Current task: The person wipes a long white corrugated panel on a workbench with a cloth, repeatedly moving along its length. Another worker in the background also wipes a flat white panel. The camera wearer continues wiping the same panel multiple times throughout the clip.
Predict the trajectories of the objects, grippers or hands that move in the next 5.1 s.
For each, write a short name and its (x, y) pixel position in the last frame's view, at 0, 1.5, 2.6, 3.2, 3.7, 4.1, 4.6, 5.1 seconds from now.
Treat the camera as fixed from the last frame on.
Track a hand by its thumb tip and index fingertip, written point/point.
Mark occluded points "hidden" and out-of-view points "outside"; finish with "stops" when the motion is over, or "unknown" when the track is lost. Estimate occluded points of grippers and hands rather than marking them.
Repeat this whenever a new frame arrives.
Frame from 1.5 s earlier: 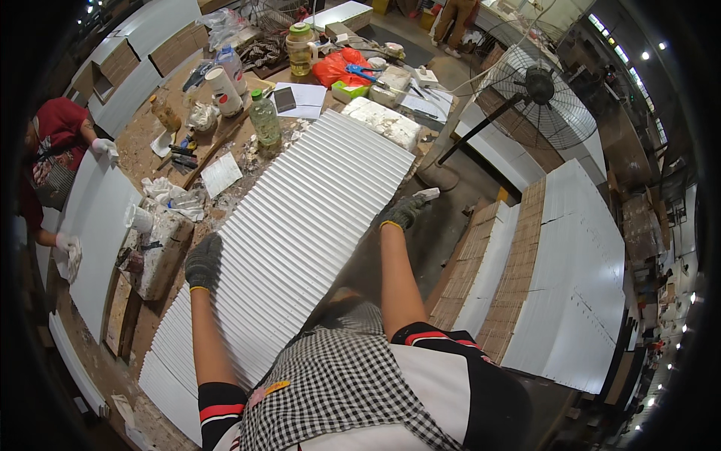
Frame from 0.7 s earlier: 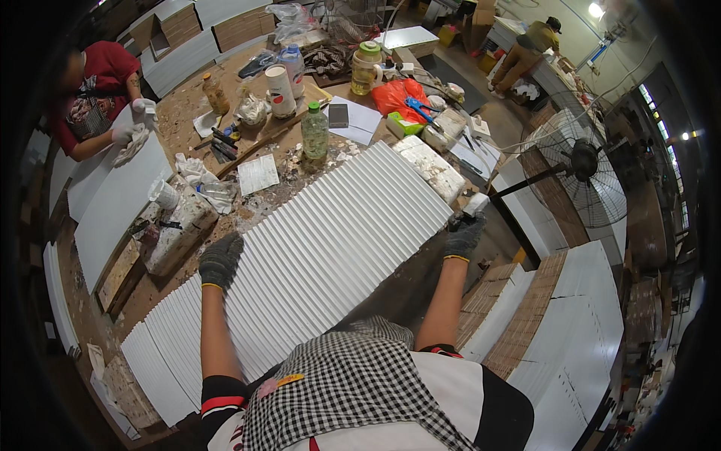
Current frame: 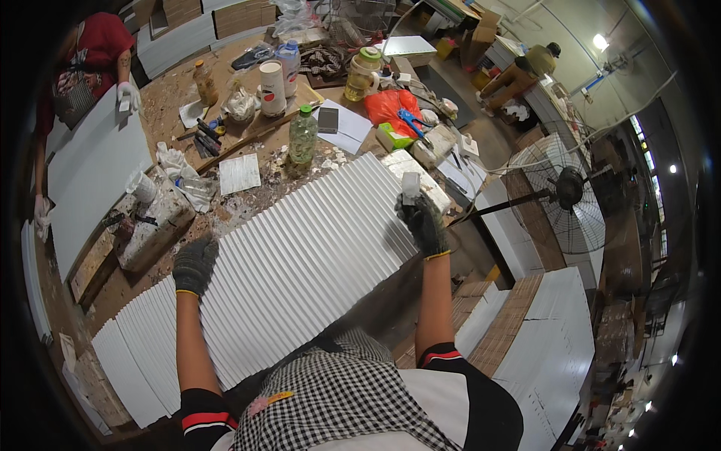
small white sanding block: (410, 186) (382, 160) (380, 187) (361, 176) (397, 228) (397, 243) (346, 164) (411, 261)
left hand: (214, 246)/(208, 236) (197, 256)/(192, 250) (196, 251)/(192, 246) (197, 252)/(194, 243) (198, 247)/(194, 243) (201, 245)/(194, 243) stops
right hand: (417, 197)/(405, 188) (390, 164)/(381, 155) (385, 190)/(379, 185) (363, 181)/(360, 171) (406, 232)/(396, 222) (405, 250)/(397, 238) (349, 166)/(341, 159) (416, 268)/(408, 254)

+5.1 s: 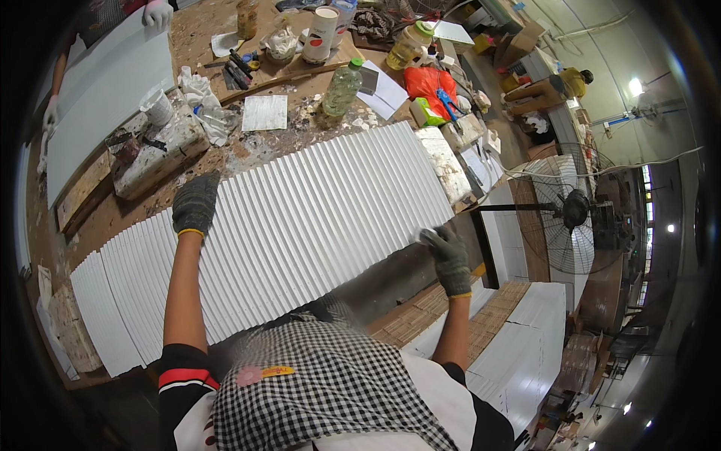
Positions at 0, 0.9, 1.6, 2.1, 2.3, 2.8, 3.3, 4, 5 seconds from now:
small white sanding block: (426, 237) (425, 246) (356, 116) (413, 256) (380, 210) (356, 160) (391, 252) (360, 196) (327, 131)
right hand: (429, 246)/(425, 230) (432, 256)/(425, 243) (357, 123)/(351, 114) (422, 267)/(413, 253) (379, 213)/(377, 203) (356, 164)/(353, 158) (395, 262)/(394, 250) (363, 192)/(365, 197) (323, 138)/(320, 131)

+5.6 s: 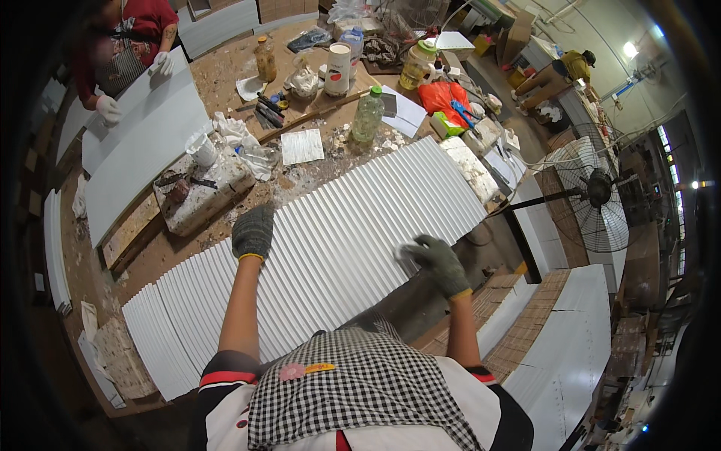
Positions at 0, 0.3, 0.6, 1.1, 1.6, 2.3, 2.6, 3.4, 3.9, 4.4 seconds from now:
small white sanding block: (406, 253) (347, 163) (367, 204) (376, 219) (374, 223) (387, 299) (334, 268) (312, 247) (310, 248) (318, 241)
left hand: (268, 210)/(262, 207) (269, 210)/(264, 205) (271, 208)/(264, 204) (271, 207)/(265, 207) (272, 206)/(270, 210) (262, 204)/(257, 194) (215, 246)/(200, 236) (211, 250)/(204, 249) (212, 250)/(206, 248) (215, 247)/(207, 242)
right hand: (414, 259)/(409, 247) (352, 167)/(341, 160) (365, 208)/(367, 207) (378, 223)/(372, 218) (372, 229)/(377, 223) (382, 307)/(395, 292) (333, 285)/(339, 258) (306, 261)/(314, 236) (306, 265)/(314, 237) (313, 255)/(321, 231)

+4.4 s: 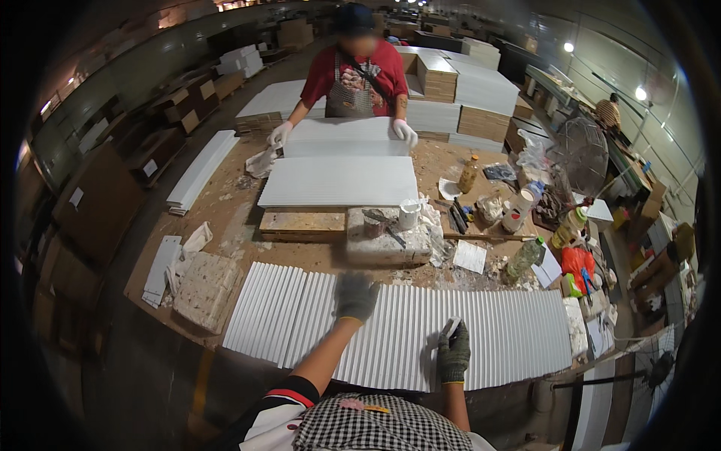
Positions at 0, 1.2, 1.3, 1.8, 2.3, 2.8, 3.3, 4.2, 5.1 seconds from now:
small white sanding block: (453, 328) (504, 403) (507, 407) (522, 359) (483, 288) (498, 382) (475, 288) (482, 303) (465, 357)
left hand: (375, 285)/(369, 278) (358, 274)/(355, 272) (355, 274)/(353, 272) (359, 275)/(352, 278) stops
right hand: (443, 335)/(458, 322) (504, 401)/(503, 406) (506, 403)/(507, 409) (517, 362)/(529, 352) (479, 292)/(480, 285) (493, 381)/(497, 379) (471, 293)/(470, 287) (478, 306)/(480, 300) (471, 363)/(466, 353)

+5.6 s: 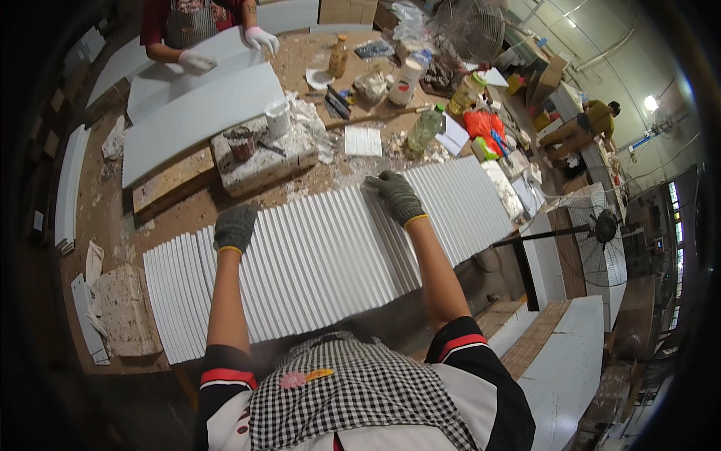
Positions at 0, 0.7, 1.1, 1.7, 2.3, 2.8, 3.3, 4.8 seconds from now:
small white sanding block: (371, 184) (400, 251) (406, 256) (388, 208) (425, 274) (420, 267) (412, 243) (410, 216)
right hand: (377, 189)/(368, 183) (405, 255)/(399, 245) (419, 262)/(403, 252) (397, 212)/(388, 208) (434, 284)/(430, 268) (429, 274)/(420, 262) (423, 248)/(417, 239) (412, 224)/(416, 211)

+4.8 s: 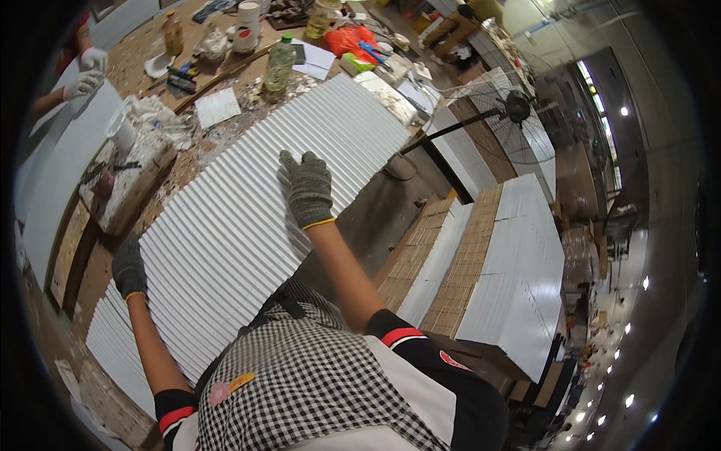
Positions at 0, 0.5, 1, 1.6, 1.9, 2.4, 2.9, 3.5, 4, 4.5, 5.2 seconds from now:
small white sanding block: (286, 165) (356, 198) (359, 197) (380, 195) (326, 151) (371, 180) (350, 183) (379, 180) (384, 175) (290, 101) (301, 92)
right hand: (292, 172)/(291, 156) (356, 204)/(357, 194) (354, 210)/(353, 194) (378, 206)/(381, 193) (328, 151)/(327, 147) (364, 183)/(371, 178) (354, 192)/(354, 178) (378, 173)/(390, 184) (384, 183)/(386, 172) (287, 104)/(289, 99) (301, 94)/(299, 86)

